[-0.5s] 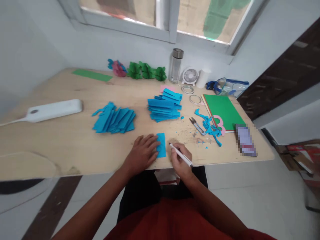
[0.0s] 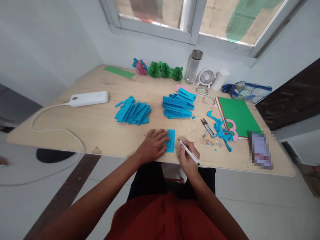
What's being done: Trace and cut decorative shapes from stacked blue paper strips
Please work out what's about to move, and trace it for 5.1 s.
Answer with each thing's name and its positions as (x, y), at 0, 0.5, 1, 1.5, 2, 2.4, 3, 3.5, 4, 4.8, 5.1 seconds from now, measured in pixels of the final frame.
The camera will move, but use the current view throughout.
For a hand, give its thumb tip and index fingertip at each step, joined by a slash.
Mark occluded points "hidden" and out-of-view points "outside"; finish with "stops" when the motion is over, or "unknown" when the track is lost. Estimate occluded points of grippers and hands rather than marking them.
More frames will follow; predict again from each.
white marker pen: (189, 153) (189, 142) stops
right hand: (184, 147)/(181, 144) (180, 140)/(179, 141) (179, 138)/(179, 139) stops

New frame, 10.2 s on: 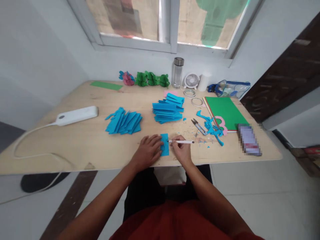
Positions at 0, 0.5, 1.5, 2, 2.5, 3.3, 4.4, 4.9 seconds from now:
white marker pen: (182, 141) (181, 141) (181, 141) (180, 141) (179, 141) (178, 143) (178, 150) (179, 156)
right hand: (172, 141)/(171, 142) (171, 141)/(170, 143) (171, 141)/(170, 142) (170, 141)/(169, 143) (169, 142)/(168, 143) (169, 143)/(168, 145) (170, 148)/(169, 150) (171, 153)/(169, 154)

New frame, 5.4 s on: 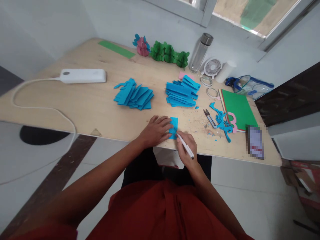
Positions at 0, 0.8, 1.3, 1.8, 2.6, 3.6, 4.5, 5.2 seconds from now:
white marker pen: (186, 146) (187, 144) (184, 147) (183, 147) (187, 141) (187, 143) (191, 142) (183, 142)
right hand: (179, 139)/(175, 132) (180, 138)/(177, 132) (177, 139)/(173, 132) (177, 140)/(173, 132) (176, 139)/(175, 140) (176, 140)/(175, 141) (183, 136)/(181, 137) (179, 135)/(175, 128)

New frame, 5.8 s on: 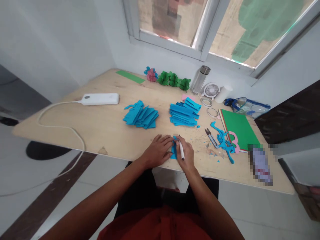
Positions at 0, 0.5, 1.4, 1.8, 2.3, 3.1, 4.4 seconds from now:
white marker pen: (181, 149) (181, 150) (182, 149) (182, 148) (182, 148) (187, 142) (188, 144)
left hand: (170, 154)/(176, 145) (166, 156)/(175, 145) (166, 154)/(174, 145) (170, 143)/(173, 138) stops
right hand: (178, 143)/(174, 137) (178, 142)/(174, 137) (177, 142)/(175, 137) (178, 142)/(175, 137) (178, 142)/(175, 137) (179, 141)/(178, 142) (180, 143)/(180, 144)

